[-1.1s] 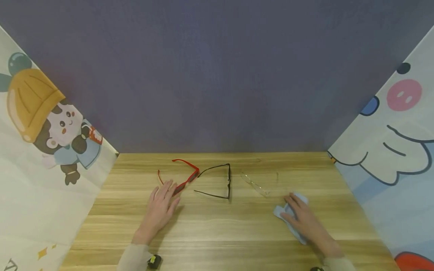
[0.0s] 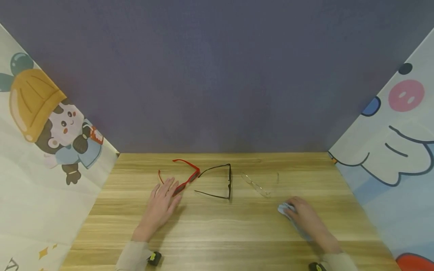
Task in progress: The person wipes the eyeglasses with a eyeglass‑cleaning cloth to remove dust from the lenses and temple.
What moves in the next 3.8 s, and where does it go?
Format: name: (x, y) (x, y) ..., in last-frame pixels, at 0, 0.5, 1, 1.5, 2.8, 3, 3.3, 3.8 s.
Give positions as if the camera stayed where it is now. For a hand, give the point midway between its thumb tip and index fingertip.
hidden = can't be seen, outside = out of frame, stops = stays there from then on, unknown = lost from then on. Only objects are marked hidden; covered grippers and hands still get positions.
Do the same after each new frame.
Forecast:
light blue cleaning cloth: (287, 210) (289, 202) (287, 194) (283, 193) (278, 195) stops
left hand: (179, 192) (181, 191) (183, 191) (184, 193) (177, 194) (176, 197) (176, 197) (178, 200)
right hand: (288, 210) (291, 198) (289, 190) (284, 188) (279, 190) stops

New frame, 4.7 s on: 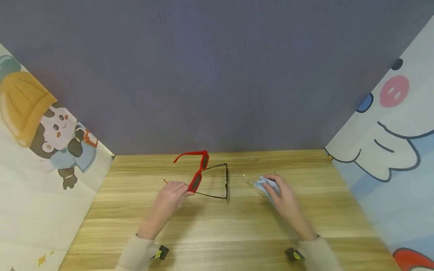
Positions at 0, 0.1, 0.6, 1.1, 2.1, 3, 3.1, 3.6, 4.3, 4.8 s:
light blue cleaning cloth: (267, 186) (266, 185) (258, 181) (248, 184) (231, 200) (236, 189) (235, 192) (231, 193) (237, 186) (232, 192)
red sunglasses: (200, 170) (202, 170) (216, 168) (223, 167) (228, 178) (232, 174) (231, 173) (230, 171) (233, 172) (232, 169)
left hand: (193, 195) (195, 196) (212, 193) (218, 194) (223, 206) (227, 205) (228, 203) (226, 201) (226, 204) (227, 199)
right hand: (266, 183) (266, 182) (257, 178) (246, 181) (228, 198) (234, 187) (232, 190) (229, 191) (236, 184) (230, 189)

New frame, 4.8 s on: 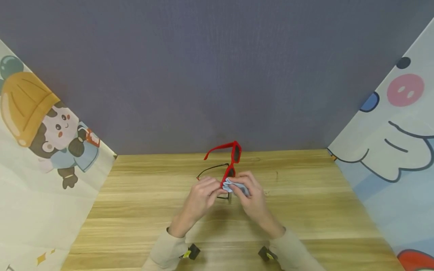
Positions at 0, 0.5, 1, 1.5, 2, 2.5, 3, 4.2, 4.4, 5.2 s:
light blue cleaning cloth: (233, 187) (238, 180) (239, 179) (244, 174) (247, 170) (254, 164) (249, 171) (249, 169) (250, 170) (253, 163)
red sunglasses: (233, 163) (234, 166) (235, 167) (234, 169) (238, 173) stops
left hand: (229, 193) (229, 196) (230, 197) (228, 199) (231, 203) (232, 206) stops
right hand: (231, 184) (236, 178) (238, 177) (243, 172) (247, 167) (252, 160) (247, 167) (247, 166) (246, 167) (249, 159)

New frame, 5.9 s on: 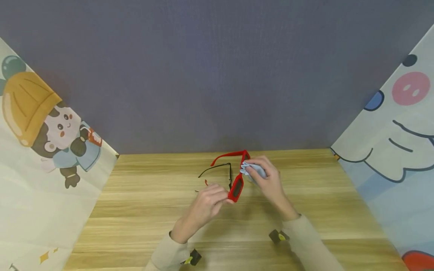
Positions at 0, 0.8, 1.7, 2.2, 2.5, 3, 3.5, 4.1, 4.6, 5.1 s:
light blue cleaning cloth: (252, 169) (257, 163) (245, 172) (239, 180) (238, 179) (236, 178) (235, 182) (235, 178) (232, 181) (234, 177)
left hand: (234, 205) (236, 207) (233, 202) (223, 188) (224, 187) stops
right hand: (249, 167) (254, 160) (244, 168) (236, 179) (236, 178) (235, 176) (231, 182) (235, 177) (228, 181) (233, 177)

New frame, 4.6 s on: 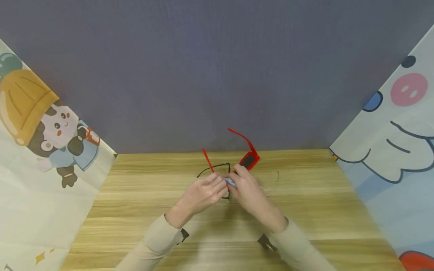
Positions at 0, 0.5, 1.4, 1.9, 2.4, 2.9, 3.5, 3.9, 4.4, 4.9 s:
light blue cleaning cloth: (231, 181) (233, 177) (231, 182) (233, 178) (231, 184) (231, 184) (240, 173) (242, 173) (246, 170) (247, 170)
red sunglasses: (239, 170) (239, 171) (239, 170) (239, 171) (240, 172) (238, 174) (239, 177) stops
right hand: (227, 181) (232, 177) (227, 181) (232, 177) (227, 183) (226, 184) (239, 171) (243, 171) (247, 169) (249, 169)

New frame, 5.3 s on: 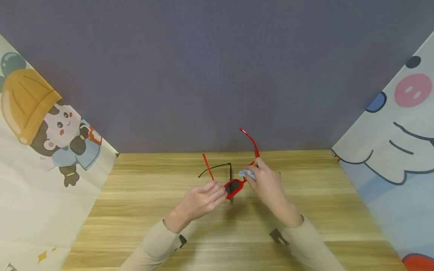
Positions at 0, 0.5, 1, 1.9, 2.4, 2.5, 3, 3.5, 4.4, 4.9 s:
red sunglasses: (244, 181) (242, 183) (242, 182) (242, 183) (242, 182) (243, 181) (243, 183) (243, 184) (236, 170) (230, 166)
right hand: (247, 173) (253, 170) (251, 172) (253, 170) (250, 173) (247, 174) (249, 174) (253, 170) (255, 167) (250, 176)

